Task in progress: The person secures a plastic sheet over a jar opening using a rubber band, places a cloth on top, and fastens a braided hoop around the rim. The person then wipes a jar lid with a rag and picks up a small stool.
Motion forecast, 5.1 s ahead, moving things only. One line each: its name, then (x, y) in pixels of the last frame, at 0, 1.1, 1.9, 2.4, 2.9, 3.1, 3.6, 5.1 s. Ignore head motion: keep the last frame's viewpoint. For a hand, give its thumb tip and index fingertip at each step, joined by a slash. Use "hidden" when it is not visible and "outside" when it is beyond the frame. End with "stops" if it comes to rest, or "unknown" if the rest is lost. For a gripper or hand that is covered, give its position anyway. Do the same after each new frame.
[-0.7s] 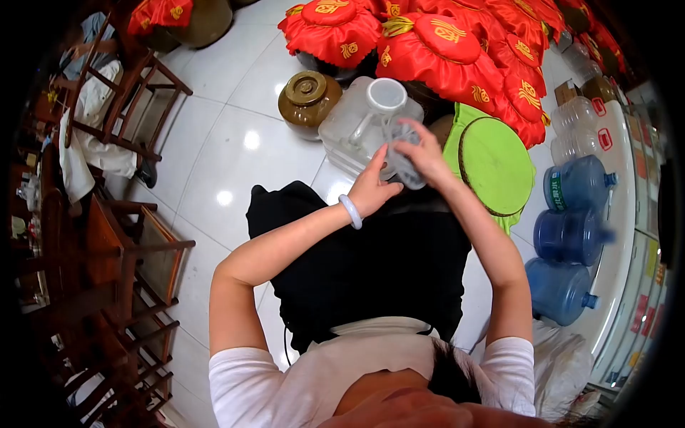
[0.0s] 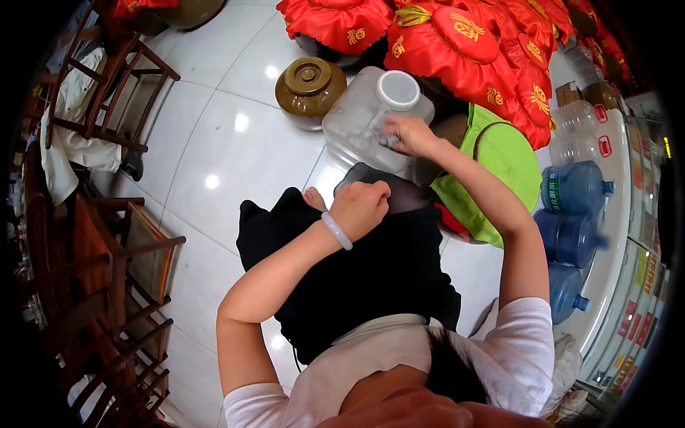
gray rag: (387, 137) (366, 165) (321, 136) (277, 89) (281, 94) (280, 96) (274, 84) (318, 62)
small red plastic stool: hidden hidden hidden hidden (292, 343) (281, 367) (267, 385) (186, 375)
left hand: (384, 200)/(384, 197) (289, 326)/(289, 331) (305, 324)/(303, 330) (306, 332)/(303, 338) (308, 373)/(306, 380) (311, 378)/(309, 385) (296, 395)/(295, 400) (219, 427)/(193, 405)
right hand: (398, 144)/(386, 135) (368, 174)/(365, 155) (333, 153)/(319, 133) (286, 98)/(281, 97) (294, 101)/(287, 101) (295, 101)/(289, 103) (285, 88)/(275, 87) (325, 64)/(320, 55)

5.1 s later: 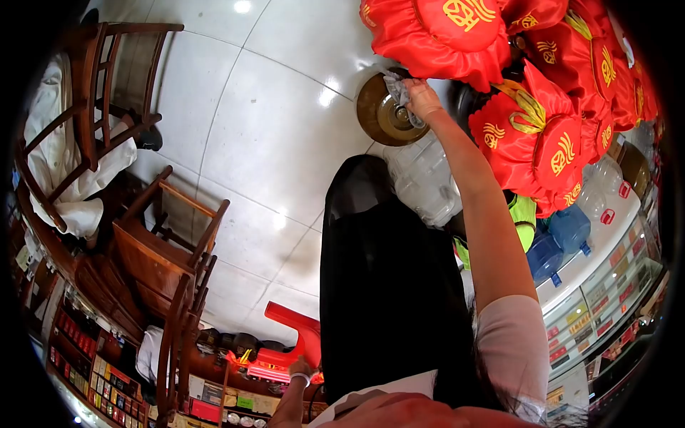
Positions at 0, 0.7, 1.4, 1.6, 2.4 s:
gray rag: (401, 95) (429, 119) (552, 203) (530, 240) hidden
small red plastic stool: (291, 345) (249, 310) hidden hidden hidden
left hand: (320, 370)/(301, 360) (274, 332)/(245, 322) unknown
right hand: (410, 104)/(406, 86) (434, 136)/(438, 111) (549, 211)/(543, 193) (529, 245)/(528, 237) unknown

